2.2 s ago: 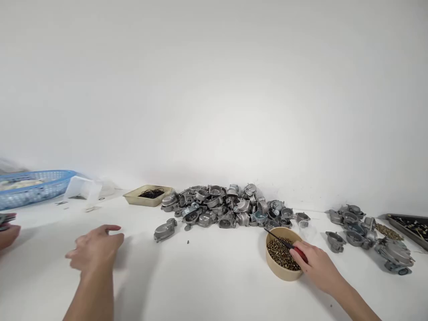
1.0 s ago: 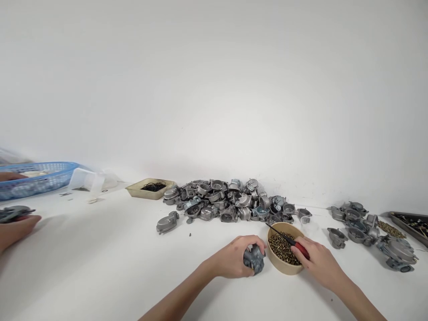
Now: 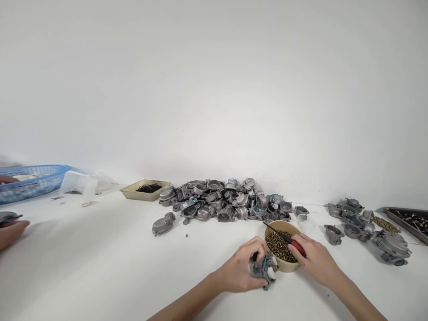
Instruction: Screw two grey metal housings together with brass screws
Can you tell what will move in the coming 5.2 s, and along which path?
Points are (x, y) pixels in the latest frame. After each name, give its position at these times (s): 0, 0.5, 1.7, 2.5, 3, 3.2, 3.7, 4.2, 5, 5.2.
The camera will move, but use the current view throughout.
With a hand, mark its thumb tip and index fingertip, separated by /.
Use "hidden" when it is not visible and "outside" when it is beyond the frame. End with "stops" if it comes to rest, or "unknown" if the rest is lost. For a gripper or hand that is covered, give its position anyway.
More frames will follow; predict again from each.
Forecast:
grey metal housing body with white insert: (264, 268) (270, 272) (262, 270) (262, 270) (262, 270) (262, 270) (263, 276) stops
grey metal domed housing cover: (225, 215) (225, 215) (224, 216) (235, 231) (252, 242) (262, 257) (263, 263) stops
red-handled screwdriver: (291, 242) (291, 241) (291, 242) (291, 241) (295, 238) (295, 236) (286, 232) (295, 237) stops
left hand: (267, 286)/(256, 264) (274, 295)/(260, 263) (228, 215)/(224, 210) (238, 243)/(237, 223) (256, 256)/(260, 227) (268, 278)/(273, 238) (269, 295)/(274, 246) (254, 280)/(272, 252) (258, 256)/(267, 243) (257, 240)/(262, 235)
right hand: (290, 242)/(291, 248) (289, 243)/(291, 248) (291, 242)/(291, 249) (292, 241)/(293, 248) (296, 236)/(295, 242) (297, 236)/(295, 237) (287, 241)/(281, 245) (286, 244)/(281, 249) (281, 234)/(276, 240) (281, 230)/(276, 234)

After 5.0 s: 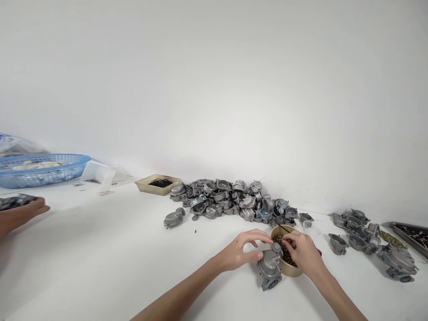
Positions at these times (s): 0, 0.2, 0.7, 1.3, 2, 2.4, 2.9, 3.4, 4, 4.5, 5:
red-handled screwdriver: (289, 232) (289, 232) (289, 232) (289, 232) (289, 232) (289, 232) (289, 232) (289, 232) (289, 232) (289, 232) (303, 242)
small brass screw: hidden hidden (275, 252) (283, 262) (282, 266) (282, 266) (281, 265) (280, 264) (280, 268) (279, 271) (276, 270)
small brass screw: hidden hidden (273, 252) (262, 247) (261, 255) (260, 255) (260, 255) (259, 255) hidden hidden hidden
left hand: (267, 255)/(275, 245) (266, 241)/(270, 237) (272, 255)/(277, 255) (263, 246)/(268, 248) (264, 257)/(260, 252) (264, 258)/(260, 253) (265, 258)/(260, 253) (264, 263)/(263, 254) (275, 290)/(276, 255) (274, 289)/(277, 255) (269, 287)/(277, 256)
right hand: (286, 238)/(281, 244) (287, 234)/(281, 237) (281, 252)/(273, 256) (285, 259)/(284, 269) (284, 261)/(285, 275) (283, 262)/(283, 276) (282, 261)/(281, 274) (280, 259)/(279, 272) (281, 266)/(283, 274) (282, 270)/(281, 279) (309, 243)/(314, 245)

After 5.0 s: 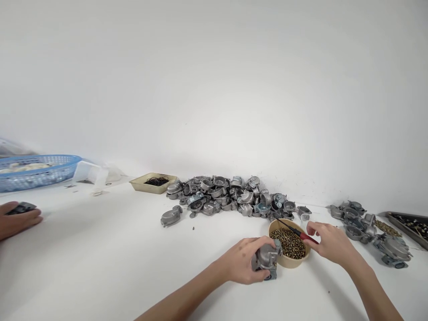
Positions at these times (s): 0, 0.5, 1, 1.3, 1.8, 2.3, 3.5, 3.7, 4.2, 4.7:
red-handled screwdriver: (301, 235) (301, 204) (293, 218) (286, 221) (283, 224) (282, 228) (287, 230) (286, 231) stops
left hand: (267, 279)/(275, 249) (270, 282)/(276, 250) (274, 278)/(274, 251) stops
right hand: (307, 236)/(311, 237) (310, 198)/(308, 192) (300, 202)/(292, 195) (290, 209)/(281, 202) (287, 211)/(278, 204) (290, 222)/(273, 214) (285, 231)/(275, 219) (288, 228)/(272, 218) (284, 235)/(278, 215) (289, 231)/(280, 224)

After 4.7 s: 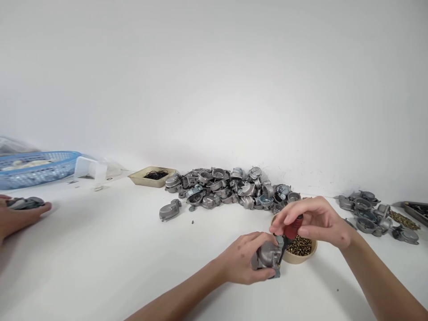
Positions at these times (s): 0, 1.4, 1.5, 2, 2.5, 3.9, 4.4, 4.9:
red-handled screwdriver: (288, 235) (289, 234) (291, 240) (288, 235) (287, 226) (272, 230) stops
left hand: (276, 274)/(275, 249) (276, 275)/(275, 249) (276, 275)/(276, 248) (277, 276)/(275, 249) (277, 278)/(272, 241) (273, 285)/(270, 239) (273, 284)/(273, 232) (275, 284)/(273, 239)
right hand: (296, 231)/(283, 223) (291, 235)/(274, 227) (299, 239)/(279, 241) (297, 232)/(284, 228) (290, 223)/(281, 211) (276, 223)/(268, 207) (282, 226)/(265, 208) (273, 234)/(266, 206)

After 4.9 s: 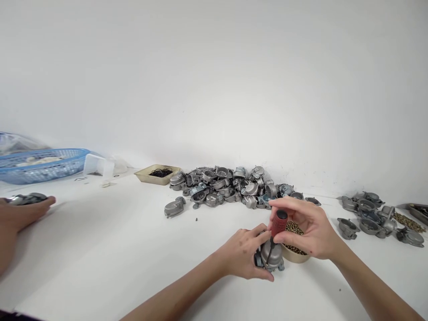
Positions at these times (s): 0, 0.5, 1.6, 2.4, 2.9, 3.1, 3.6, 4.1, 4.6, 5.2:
right hand: (276, 234)/(269, 207) (282, 230)/(267, 214) (284, 231)/(266, 214) (280, 231)/(265, 208) (278, 232)/(268, 211) (279, 229)/(265, 208) (278, 231)/(265, 211) (275, 235)/(266, 217) (287, 227)/(271, 214) (280, 227)/(270, 216)

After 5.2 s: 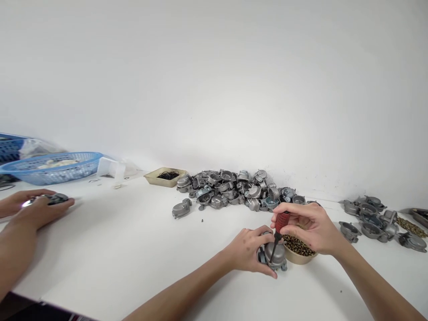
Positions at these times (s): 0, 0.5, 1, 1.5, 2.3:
red-handled screwdriver: (279, 230) (278, 229) (287, 222) (305, 226) (310, 240)
left hand: (280, 286)/(276, 244) (280, 284)/(281, 244) (279, 279)/(282, 241) (273, 275)/(285, 249) (261, 211)/(258, 208)
right hand: (282, 228)/(273, 217) (281, 223)/(272, 211) (285, 215)/(287, 204) (310, 223)/(323, 232) (283, 285)/(273, 256)

